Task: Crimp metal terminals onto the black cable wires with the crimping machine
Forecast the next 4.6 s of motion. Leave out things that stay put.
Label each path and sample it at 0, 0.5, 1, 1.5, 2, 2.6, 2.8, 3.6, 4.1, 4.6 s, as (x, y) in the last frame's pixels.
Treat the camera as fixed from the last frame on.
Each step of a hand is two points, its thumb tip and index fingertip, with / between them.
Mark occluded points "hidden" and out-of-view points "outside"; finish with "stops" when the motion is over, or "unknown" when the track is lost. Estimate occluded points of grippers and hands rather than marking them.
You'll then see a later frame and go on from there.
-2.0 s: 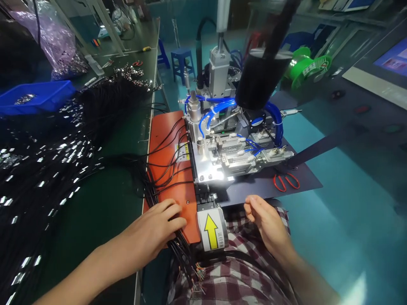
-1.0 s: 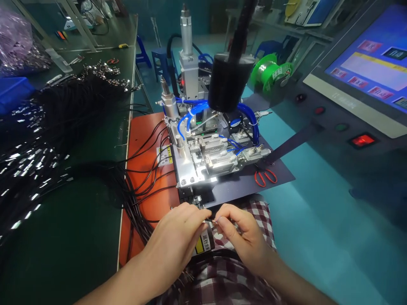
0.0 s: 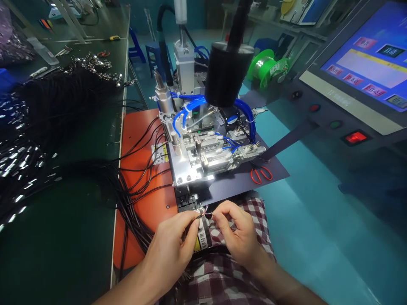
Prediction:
left hand: (199, 223)/(204, 224) (201, 223)/(206, 229) (200, 222)/(200, 231) (201, 223)/(198, 231) (201, 222)/(197, 229) (202, 219)/(198, 222) (201, 216)/(202, 213) (197, 213)/(195, 219) (197, 213)/(194, 219) (200, 220)/(198, 225)
right hand: (215, 215)/(213, 220) (209, 218)/(209, 226) (218, 209)/(216, 218) (207, 216)/(211, 221) (206, 214)/(210, 218) (203, 216)/(203, 221) (203, 216)/(204, 222) (201, 220)/(199, 224) (201, 212)/(203, 219) (201, 211)/(204, 217)

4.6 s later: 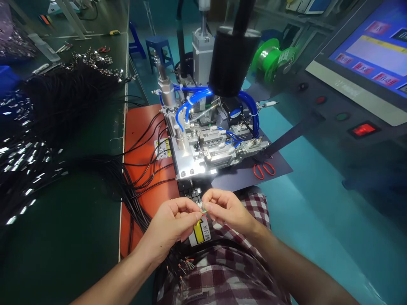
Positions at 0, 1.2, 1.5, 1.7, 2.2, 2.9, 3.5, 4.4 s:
black cable with stripped colored wires: (202, 213) (200, 208) (200, 208) (199, 208) (200, 208) (199, 209) (197, 204) (198, 205)
left hand: (204, 212)/(201, 216) (202, 208)/(195, 211) (199, 207)/(195, 213) (200, 207)/(195, 212) (201, 208)/(197, 213) (201, 207)/(197, 211) (198, 202)/(196, 208) (199, 204)/(196, 208)

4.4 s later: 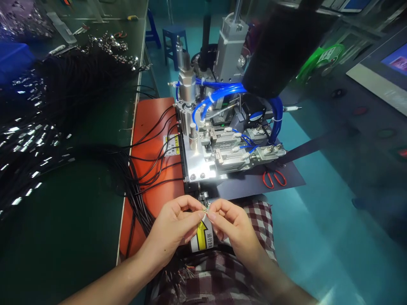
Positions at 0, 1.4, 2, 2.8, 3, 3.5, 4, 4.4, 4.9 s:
black cable with stripped colored wires: (205, 211) (209, 223) (207, 214) stops
left hand: (207, 211)/(203, 214) (211, 222)/(206, 224) (208, 213)/(202, 217) stops

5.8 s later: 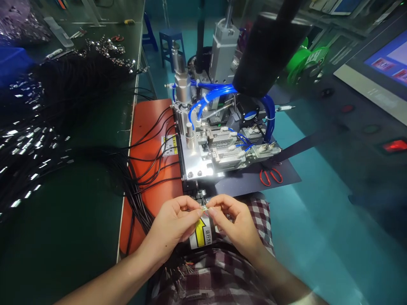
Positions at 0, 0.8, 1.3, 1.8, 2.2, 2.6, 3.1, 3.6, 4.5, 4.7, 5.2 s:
black cable with stripped colored wires: (203, 209) (207, 213) (201, 192) stops
left hand: (205, 208)/(201, 214) (209, 211)/(205, 215) (189, 199)/(200, 194) stops
right hand: (207, 209)/(208, 210) (208, 209)/(212, 218) (207, 189)/(211, 195) (206, 188)/(209, 195) (208, 189)/(210, 196) (208, 190)/(210, 196) (207, 189)/(209, 195) (208, 190)/(209, 196) (210, 189)/(210, 193) (208, 189)/(210, 195) (204, 188)/(204, 192)

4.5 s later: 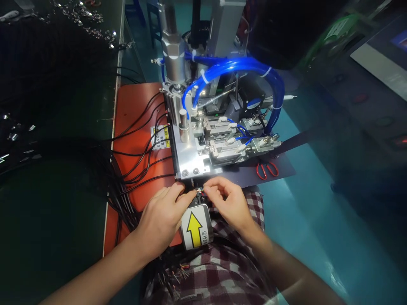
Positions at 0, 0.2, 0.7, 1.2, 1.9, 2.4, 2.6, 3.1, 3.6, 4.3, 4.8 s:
black cable with stripped colored wires: (197, 191) (198, 192) (196, 192) (197, 192) (198, 194) (198, 194) (198, 194) (198, 193) (204, 192) (187, 204) (140, 190)
left hand: (183, 201)/(196, 192) (182, 200)/(196, 192) (181, 201)/(195, 191) (181, 201)/(195, 193) (180, 201)/(195, 192) (181, 200)/(194, 194) (181, 201)/(194, 195) (180, 206)/(193, 194) (182, 206)/(195, 193) (162, 229)/(166, 202) (161, 227)/(167, 200)
right hand: (206, 187)/(206, 191) (204, 187)/(206, 193) (199, 187)/(199, 191) (205, 186)/(205, 192) (206, 193)/(206, 197) (203, 185)/(205, 192) (202, 185)/(205, 191) (201, 185)/(205, 193) (202, 183)/(205, 193) (202, 184)/(205, 193) (224, 182)/(219, 193)

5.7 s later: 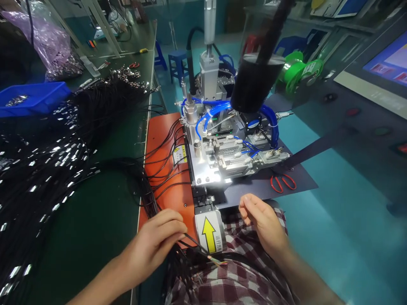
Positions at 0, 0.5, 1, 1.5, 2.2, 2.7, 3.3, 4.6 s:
black cable with stripped colored wires: (193, 242) (207, 218) (216, 214) (219, 216) (222, 231) (221, 216) (218, 213) (216, 213)
left hand: (182, 229)/(190, 237) (194, 228)/(198, 231) (218, 216)/(223, 217) (223, 220)/(218, 224) (226, 231)/(221, 241) (224, 214)/(216, 221) (221, 211)/(219, 213) (214, 207)/(213, 213)
right hand: (243, 197)/(242, 209) (227, 223)/(225, 218) (228, 219)/(227, 219) (224, 216)/(225, 223) (222, 223)/(220, 229) (225, 212)/(227, 216) (220, 217)/(222, 224) (219, 220)/(221, 228)

